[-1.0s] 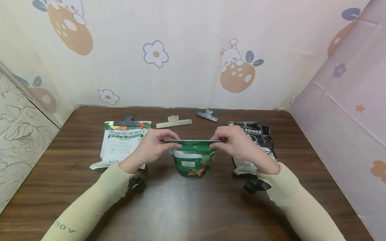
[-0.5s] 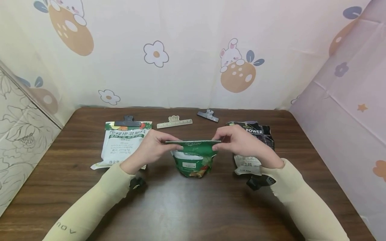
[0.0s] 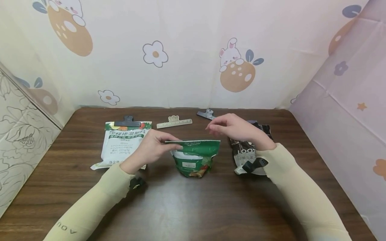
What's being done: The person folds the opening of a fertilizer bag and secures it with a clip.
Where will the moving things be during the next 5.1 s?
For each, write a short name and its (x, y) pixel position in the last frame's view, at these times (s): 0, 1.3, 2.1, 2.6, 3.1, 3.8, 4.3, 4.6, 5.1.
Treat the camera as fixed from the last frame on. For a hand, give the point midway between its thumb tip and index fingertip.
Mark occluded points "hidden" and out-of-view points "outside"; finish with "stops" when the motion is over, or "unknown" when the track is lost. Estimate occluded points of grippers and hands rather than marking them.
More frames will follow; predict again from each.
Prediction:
cream piano-pattern clip: (174, 123) (173, 122) (174, 125) (179, 124) (185, 121) (198, 117) (196, 125) (193, 133) (190, 140)
right hand: (214, 130) (181, 120) (182, 124) (185, 123) (191, 120) (205, 113) (205, 121) (201, 129) (198, 136)

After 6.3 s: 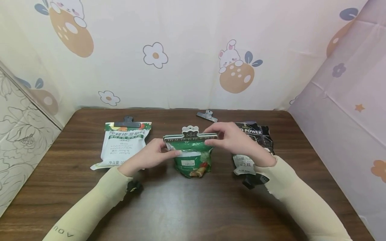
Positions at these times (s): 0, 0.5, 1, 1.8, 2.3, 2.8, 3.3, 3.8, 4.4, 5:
green fertilizer bag: (192, 158) (192, 155) (190, 148) (188, 149) (185, 149) (184, 150) (190, 152) stops
cream piano-pattern clip: (190, 136) (191, 130) (192, 122) (188, 128) (186, 130) stops
left hand: (185, 153) (184, 152) (182, 147) (179, 146) (177, 146) (176, 145) (175, 143) (179, 137) (206, 138) (234, 129)
right hand: (210, 140) (216, 141) (215, 129) (209, 138) (208, 140) (209, 141) (227, 131) (256, 129) (278, 127) (281, 133)

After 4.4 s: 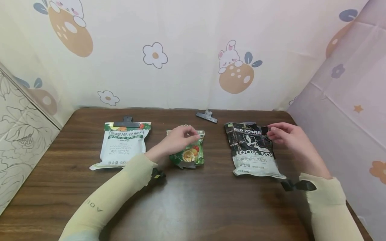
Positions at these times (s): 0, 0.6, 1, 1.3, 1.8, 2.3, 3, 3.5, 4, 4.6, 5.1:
black and white Bud Power bag: (252, 149) (252, 149) (253, 150) (253, 150) (253, 150) (254, 149) (257, 145) (259, 140) (262, 136) stops
left hand: (205, 138) (234, 129) (244, 126) (242, 128) (238, 124) (239, 123) (243, 118) (247, 113) (253, 111) (253, 113) (254, 114)
right hand: (277, 128) (280, 134) (277, 138) (276, 139) (280, 140) (280, 139) (286, 137) (291, 134) (298, 133) (301, 126) (288, 115)

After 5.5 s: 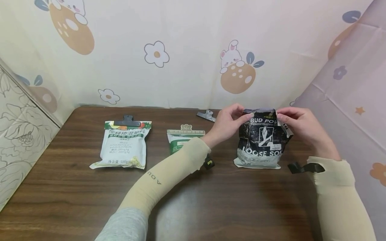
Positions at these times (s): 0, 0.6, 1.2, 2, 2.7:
left hand: (258, 116) (280, 116) (284, 115) (286, 116) (262, 95)
right hand: (283, 116) (277, 119) (284, 123) (291, 134) (291, 134)

